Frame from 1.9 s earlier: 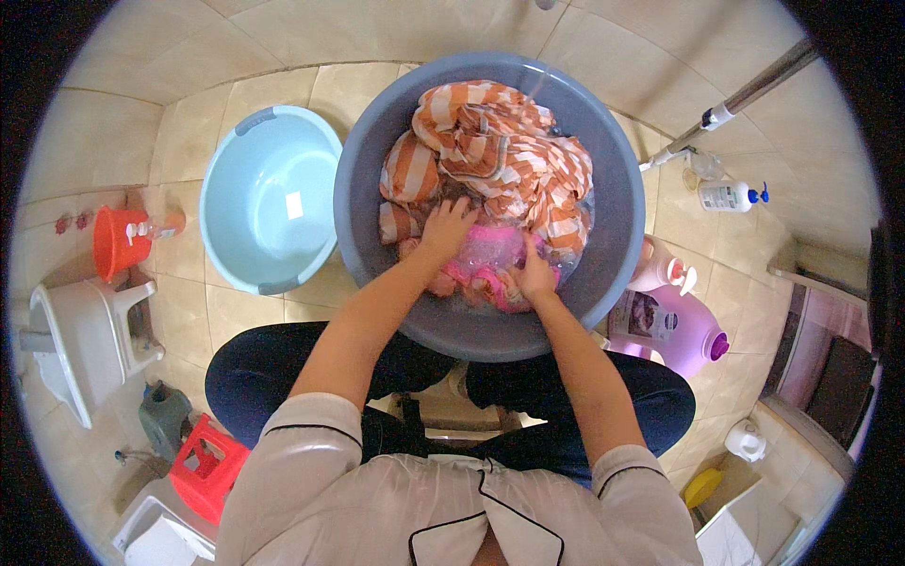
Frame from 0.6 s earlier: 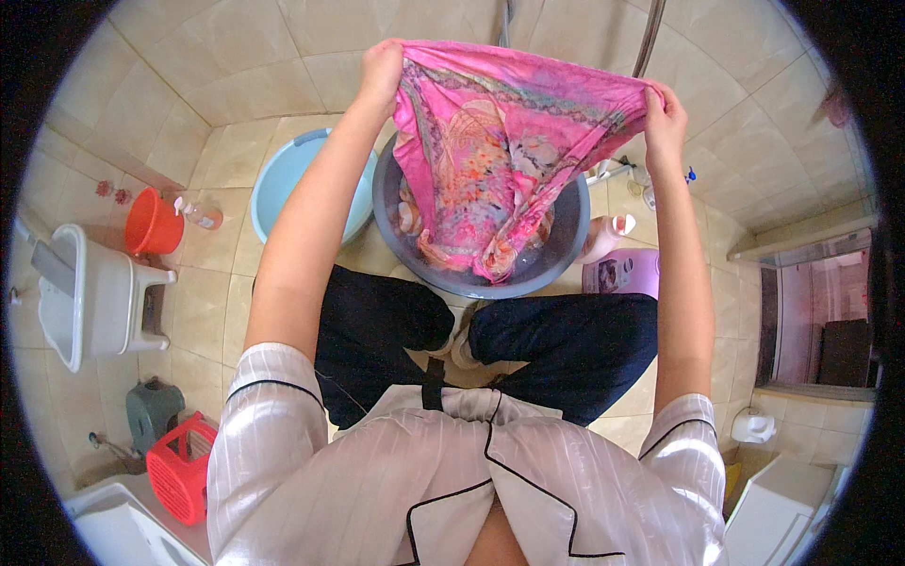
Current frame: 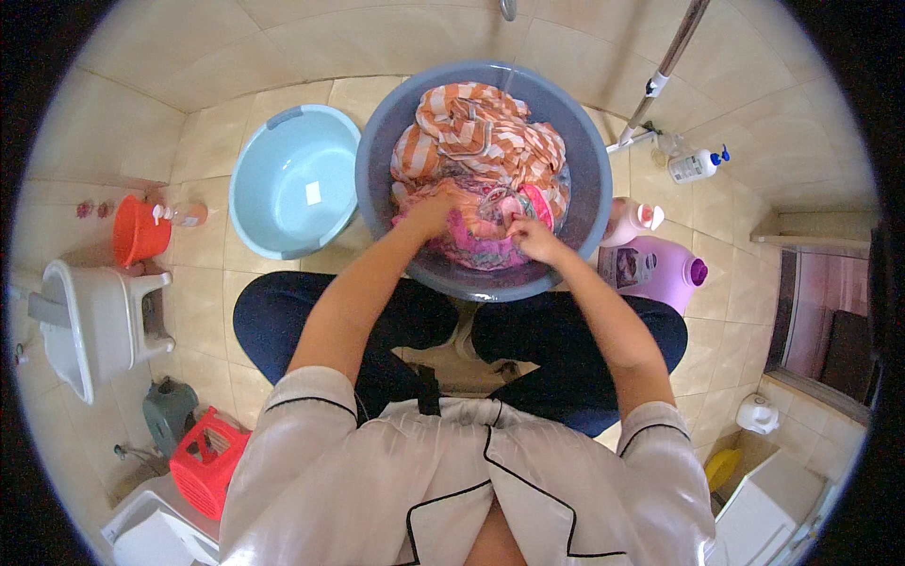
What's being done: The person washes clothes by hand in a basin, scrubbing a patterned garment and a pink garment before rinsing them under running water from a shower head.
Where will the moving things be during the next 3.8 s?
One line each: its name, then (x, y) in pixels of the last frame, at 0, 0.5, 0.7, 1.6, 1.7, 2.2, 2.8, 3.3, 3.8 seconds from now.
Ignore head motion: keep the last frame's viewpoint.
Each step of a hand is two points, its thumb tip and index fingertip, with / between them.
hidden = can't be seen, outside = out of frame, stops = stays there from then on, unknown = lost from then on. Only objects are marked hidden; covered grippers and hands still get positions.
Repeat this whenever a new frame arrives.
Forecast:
pink patterned garment: (478, 226) (479, 216) (478, 215) (508, 180) (510, 181) (475, 233) (472, 213) (487, 219) (499, 190)
left hand: (444, 246)/(433, 234) (462, 235)/(450, 228) (464, 234)/(452, 228) (484, 201)/(470, 166) (483, 203)/(470, 171) (459, 255)/(441, 242) (451, 223)/(442, 221) (453, 213)/(453, 206) (487, 178)/(493, 167)

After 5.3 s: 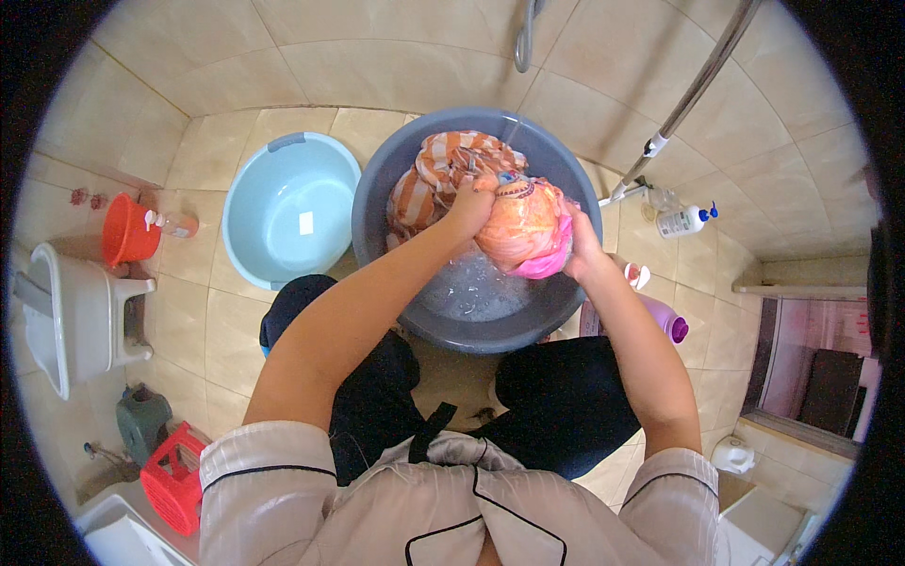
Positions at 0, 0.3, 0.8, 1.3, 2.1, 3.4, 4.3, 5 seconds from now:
pink patterned garment: (526, 226) (537, 236) (536, 226) (540, 215) (507, 198) (516, 212) (377, 158) (294, 219)
left hand: (479, 188)/(494, 193) (503, 193)/(521, 200) (502, 175)/(528, 196) (527, 188)/(529, 183) (458, 176)/(472, 178) (487, 180)/(507, 192) (333, 162)/(350, 161) (370, 255)/(368, 246)
right hand: (539, 205)/(514, 202) (555, 206)/(527, 204) (558, 200)/(536, 190) (564, 189)/(531, 181) (545, 182)/(523, 185) (516, 185)/(487, 194) (482, 194)/(466, 210) (474, 251)/(474, 259)

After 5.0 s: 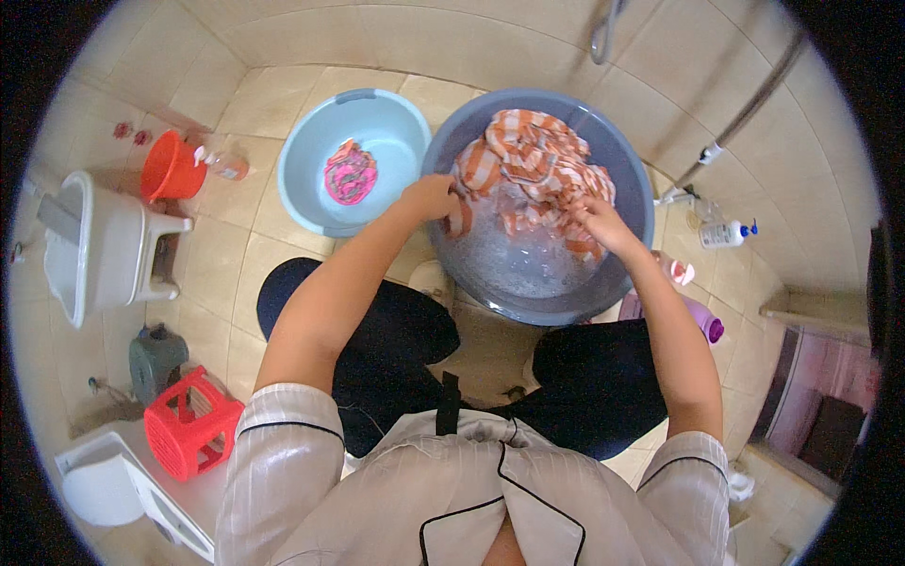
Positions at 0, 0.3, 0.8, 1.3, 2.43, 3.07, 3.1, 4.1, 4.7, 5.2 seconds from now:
orange and white striped garment: (534, 167) (564, 166) (563, 137) (580, 204) (528, 252) (577, 259) (578, 256) (626, 208) (641, 229) (611, 201)
left hand: (437, 211)/(434, 204) (484, 204)/(480, 194) (494, 197)/(486, 191) (499, 263)/(493, 254) (474, 216)/(480, 203) (512, 242)/(503, 221) (520, 246)/(512, 225) (558, 270)/(546, 240) (568, 275)/(547, 235) (555, 262)/(529, 217)
right hand: (550, 215)/(545, 226) (571, 222)/(572, 230) (563, 176)/(567, 181) (553, 256)/(553, 260) (553, 252)/(550, 254) (658, 224)/(656, 225) (648, 221)/(646, 224) (721, 95)/(715, 98) unknown

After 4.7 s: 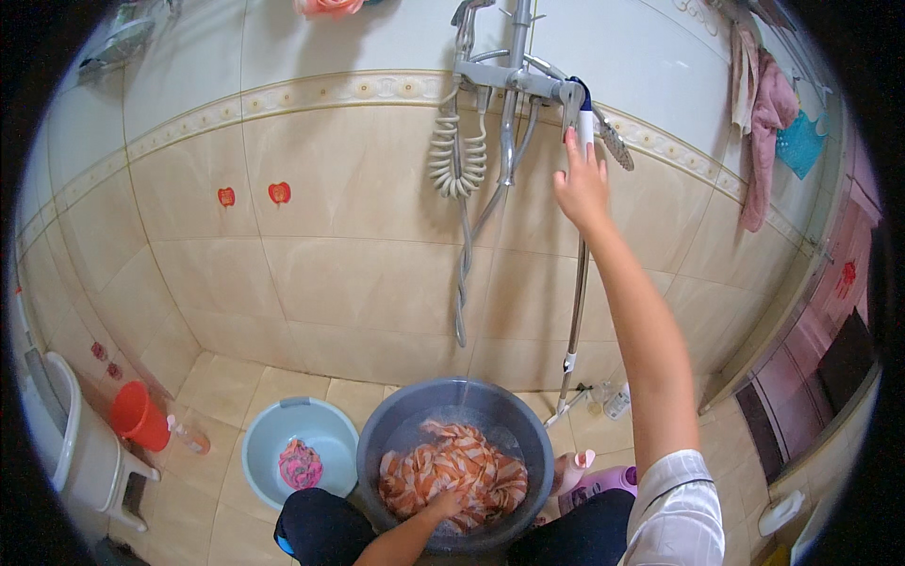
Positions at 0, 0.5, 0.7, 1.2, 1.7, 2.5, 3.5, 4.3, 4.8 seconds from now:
orange and white striped garment: (452, 474) (451, 468) (445, 464) (441, 463) (440, 458) (446, 481) (445, 477) (453, 466) (444, 470)
left hand: (463, 502)/(445, 484) (459, 498)/(434, 477) (445, 494)/(415, 475) (438, 488)/(409, 471) (431, 467)/(409, 455) (430, 501)/(410, 494) (423, 477)/(410, 472) (428, 447)/(419, 446) (418, 468)/(411, 468)
right hand: (540, 168)/(536, 170) (466, 401)/(466, 404) (449, 466)/(451, 469) (440, 477)/(444, 481) (436, 454)/(441, 457) (445, 512)/(450, 512) (432, 471)/(440, 470) (434, 442)/(446, 444) (436, 463)/(445, 460)

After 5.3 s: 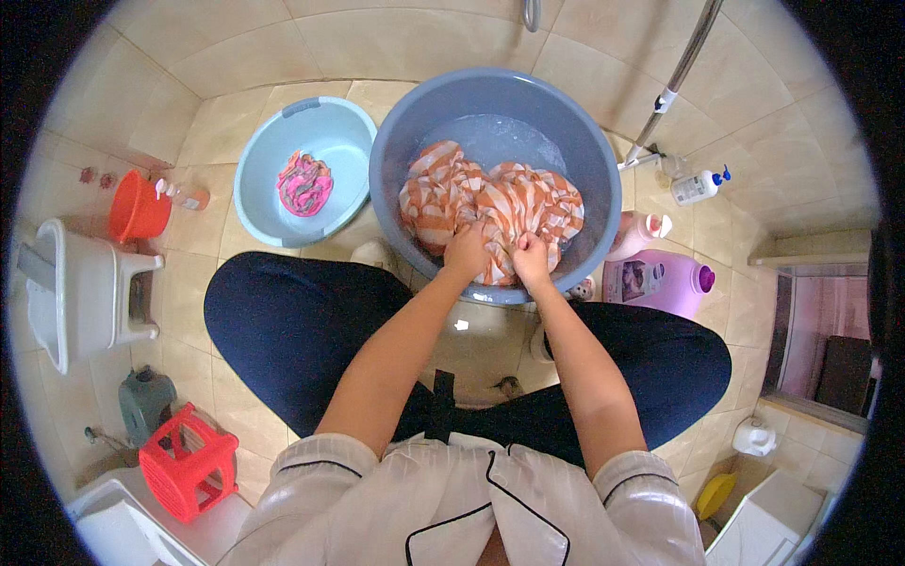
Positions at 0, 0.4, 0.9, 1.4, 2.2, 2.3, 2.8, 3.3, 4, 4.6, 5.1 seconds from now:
orange and white striped garment: (491, 209) (498, 220) (517, 227) (510, 220) (504, 222) (497, 214) (500, 222) (492, 204) (492, 187) (470, 184) (495, 181)
left hand: (471, 246)/(466, 246) (481, 251)/(481, 255) (470, 236)/(478, 228) (471, 243)/(471, 244) (492, 257)/(501, 268) (464, 238)/(476, 246) (462, 245)/(477, 228) (485, 239)/(513, 232) (452, 193)/(456, 198) (457, 200)/(466, 196) (473, 223)/(475, 224)
right hand: (491, 255)/(495, 251) (480, 281)/(486, 280) (522, 249)/(521, 239) (503, 247)/(499, 246) (506, 233)/(509, 241) (478, 234)/(484, 238) (517, 229)/(499, 236) (506, 192)/(497, 188) (507, 191)/(518, 178) (469, 179)/(457, 196) (562, 157)/(546, 134)

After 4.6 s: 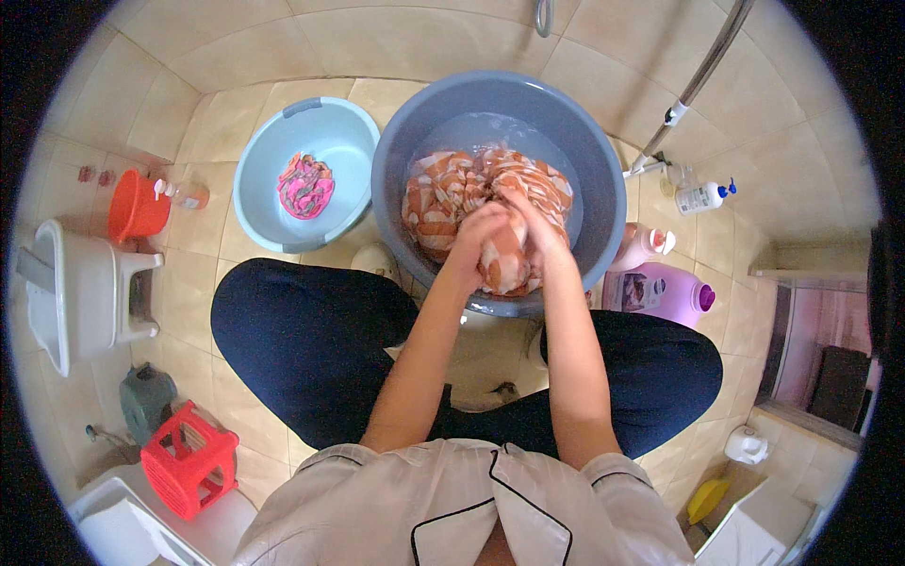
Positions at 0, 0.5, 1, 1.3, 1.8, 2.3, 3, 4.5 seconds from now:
orange and white striped garment: (489, 205) (515, 204) (508, 225) (510, 225) (514, 238) (541, 186) (524, 224) (505, 218)
left hand: (475, 224)/(484, 219) (489, 244)/(491, 244) (528, 264)/(522, 230) (521, 266)/(524, 255) (367, 189)/(378, 184) (431, 18)/(402, 43) (435, 174)/(466, 181) (443, 193)/(433, 189)
right hand: (488, 199)/(474, 212) (588, 188)/(573, 160) (533, 202)/(531, 162) (513, 245)/(515, 235) (615, 192)/(609, 194) (676, 185)/(671, 164) (568, 199)/(562, 192) (569, 191)/(560, 211)

